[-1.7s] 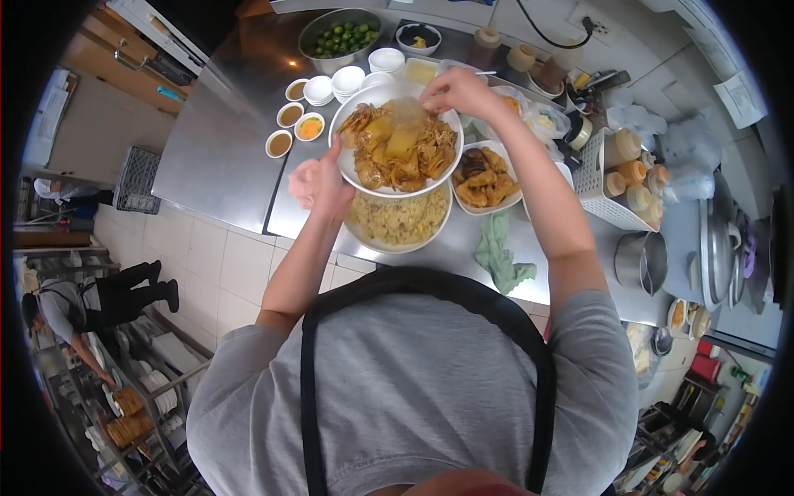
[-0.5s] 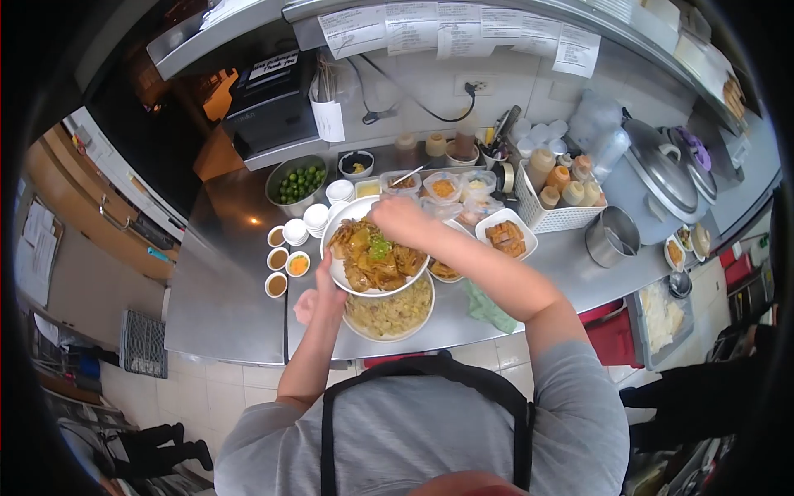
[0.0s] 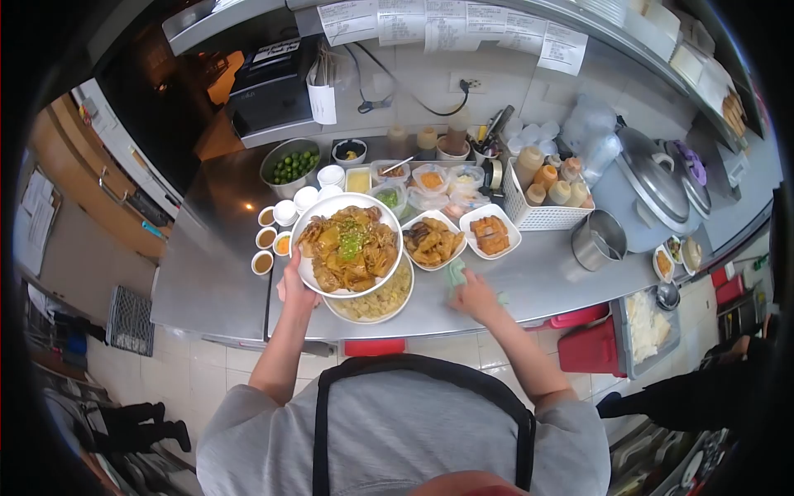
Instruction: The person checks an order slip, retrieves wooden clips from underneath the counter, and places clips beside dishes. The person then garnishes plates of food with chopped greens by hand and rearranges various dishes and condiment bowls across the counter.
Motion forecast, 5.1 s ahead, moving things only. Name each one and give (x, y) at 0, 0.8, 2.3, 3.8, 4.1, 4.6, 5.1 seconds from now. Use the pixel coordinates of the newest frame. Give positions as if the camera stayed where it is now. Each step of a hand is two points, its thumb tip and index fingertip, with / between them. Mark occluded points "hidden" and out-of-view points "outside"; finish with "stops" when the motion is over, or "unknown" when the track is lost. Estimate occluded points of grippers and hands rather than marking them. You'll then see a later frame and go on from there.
round white plate of brown stir-fry: (347, 246) (478, 280) (443, 311) (454, 305) stops
green cloth: (462, 280) (475, 342) hidden (557, 337) (539, 276) (545, 235) (546, 284)
pinch of chopped greens: (351, 243) (487, 277) (448, 310) (465, 305) stops
left hand: (296, 244)/(309, 237) (422, 270)/(441, 262) (396, 300)/(404, 294) (373, 304)/(378, 303) (363, 339)/(362, 336) (375, 343)/(374, 339) (378, 371)/(374, 368)
right hand: (456, 296)/(463, 291) (503, 297)/(484, 285) (454, 329)/(445, 305) (600, 319)/(593, 326) (537, 291)/(537, 277) (541, 242)/(540, 239) (551, 279)/(548, 271)

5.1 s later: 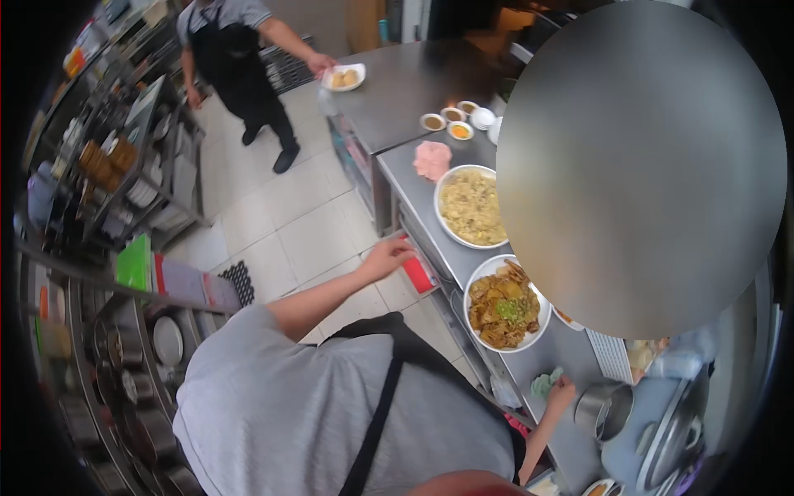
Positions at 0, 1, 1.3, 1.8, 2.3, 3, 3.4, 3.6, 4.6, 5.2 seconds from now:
green cloth: (546, 383) (435, 187) (387, 149) (368, 168) (419, 164) (490, 161) stops
square white dish of round buns: (344, 78) (388, 85) (387, 89) (388, 103) (376, 116) (412, 159) (413, 160) (412, 158) (398, 100) (417, 63)
reddish-brown wooden clip: hidden hidden hidden hidden hidden hidden hidden hidden (408, 90) (435, 61)
left hand: (411, 251)/(411, 248) (377, 97)/(383, 92) (368, 107)/(374, 105) (363, 119)/(377, 119) (354, 117)/(368, 115) (394, 151)/(399, 152) (390, 155)/(395, 157) (391, 155)/(399, 156) (379, 109)/(392, 110) (408, 70)/(411, 69)
right hand: (557, 380)/(563, 372) (456, 162)/(444, 154) (404, 129)/(398, 124) (391, 127)/(384, 122) (470, 116)/(491, 117) (424, 259)/(426, 254) (435, 255)/(438, 255) (433, 256)/(435, 257) (422, 142)/(437, 151) (406, 191)/(416, 195)

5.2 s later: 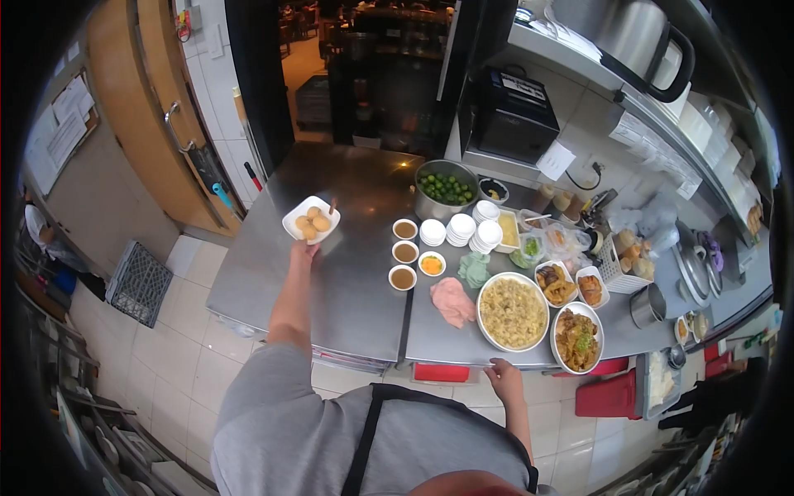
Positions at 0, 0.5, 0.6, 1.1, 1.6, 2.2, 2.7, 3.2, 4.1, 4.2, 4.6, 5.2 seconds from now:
reddish-brown wooden clip: (333, 206) (375, 216) (375, 216) hidden hidden hidden hidden hidden hidden hidden hidden hidden
paper order slip: hidden hidden hidden (644, 149) (644, 149) (644, 149) (646, 152) (585, 28) hidden hidden hidden hidden
left hand: (306, 235)/(306, 230) (514, 214)/(516, 208) (567, 206)/(576, 194) (629, 127)/(622, 128) (647, 159)/(643, 152) (653, 143)/(655, 135) (655, 141)/(656, 136) outside (684, 57)/(676, 32) (755, 152)/(757, 130) (736, 329)/(749, 327) (729, 345)/(743, 359)
right hand: (487, 367)/(493, 360) (561, 394)/(567, 387) (578, 406)/(583, 399) (604, 413)/(608, 409) (609, 404)/(613, 399) (607, 407)/(610, 402) (604, 405)/(607, 401) (608, 399)/(612, 395) (611, 404)/(613, 402) unknown

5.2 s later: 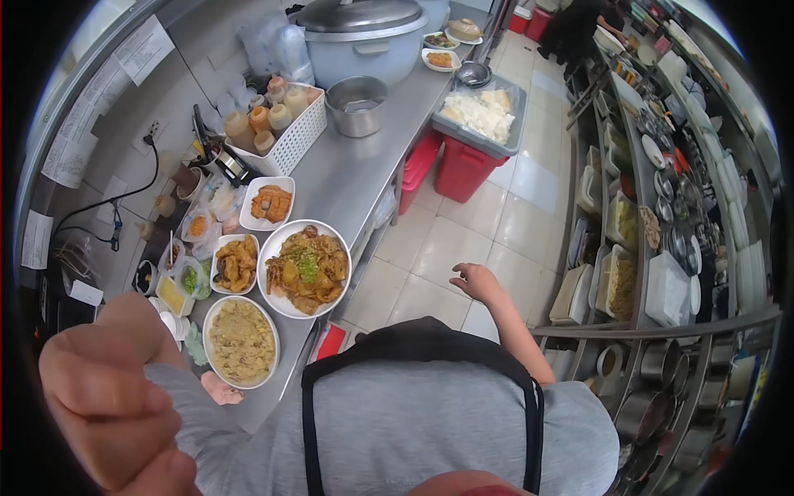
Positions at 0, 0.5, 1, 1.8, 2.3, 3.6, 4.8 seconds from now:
beige lidded clay pot on a white plate: (464, 30) (464, 30) (464, 30) (466, 27) (467, 26) (484, 46) (326, 178)
right hand: (455, 277)/(459, 267) (547, 208)/(550, 203) (523, 103)/(522, 99) (467, 20)/(467, 15) (470, 17)/(468, 12) (495, 34)/(486, 35) (435, 106)/(432, 107)

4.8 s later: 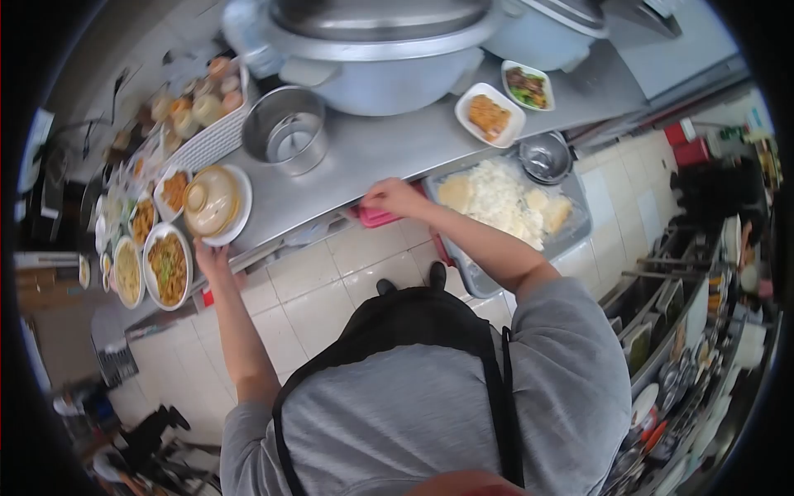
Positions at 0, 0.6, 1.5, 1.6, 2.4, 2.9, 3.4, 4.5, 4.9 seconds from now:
square white dish of beef and broccoli: (527, 87) (527, 87) (469, 194) (404, 225) (153, 354) (120, 345) (112, 320) (106, 325) (114, 296)
pink cloth: hidden hidden hidden hidden (117, 285) (117, 285) (106, 315) (126, 286) (148, 328)
left hand: (196, 234)/(204, 232) (368, 199)/(361, 192) (428, 211)/(436, 203) (364, 256)/(371, 238) (157, 384)/(155, 370) (124, 368)/(123, 358) (105, 335)/(107, 325) (102, 340)/(104, 330) (109, 312)/(111, 304)
right hand: (369, 201)/(367, 198) (544, 101)/(539, 99) (505, 192)/(497, 182) (444, 211)/(433, 202) (135, 314)/(143, 315) (106, 279)/(107, 275) (94, 310)/(96, 308) (115, 298)/(113, 292) (126, 330)/(128, 328)

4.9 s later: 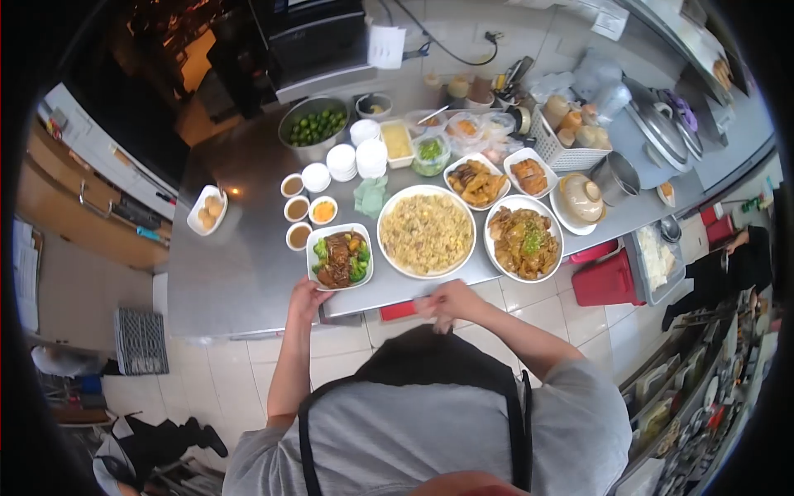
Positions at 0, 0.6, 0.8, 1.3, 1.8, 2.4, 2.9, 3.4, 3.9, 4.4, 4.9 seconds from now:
square white dish of round buns: (207, 211) (207, 211) (207, 211) (207, 211) (207, 211) (207, 211) (194, 176) (196, 163) stops
reddish-brown wooden clip: (222, 190) (222, 190) (222, 190) (222, 190) (222, 190) (222, 190) (207, 163) (207, 151) (207, 151) hidden hidden
light wooden clip: hidden hidden hidden hidden hidden (297, 142) (297, 142) (297, 142) (243, 181) (317, 176) (415, 176)
pink cloth: (434, 312) (459, 271) (462, 313) (456, 284) (449, 251) (433, 233) (433, 233) (433, 233) (433, 233) (433, 233) (450, 250)
round white bowl of fried rice: (426, 232) (426, 232) (426, 231) (465, 291) (266, 307) (224, 288) (225, 283) (228, 283) (226, 284) (234, 282) (233, 282)
left hand: (317, 280)/(320, 269) (408, 273)/(408, 267) (413, 264)/(409, 253) (428, 333)/(427, 310) (259, 352)/(256, 340) (214, 321)/(214, 311) (211, 315)/(213, 306) (213, 314)/(214, 305) (212, 314)/(214, 307) (222, 315)/(224, 308) (219, 313)/(222, 308)
right hand: (432, 305)/(431, 303) (469, 282)/(468, 268) (482, 309)/(477, 299) (476, 299)/(462, 286) (449, 244)/(442, 231) (220, 213)/(228, 207) (200, 177)/(203, 170) (231, 147)/(239, 138) (238, 183)/(234, 176) (376, 187)/(374, 187) (449, 225)/(447, 220)

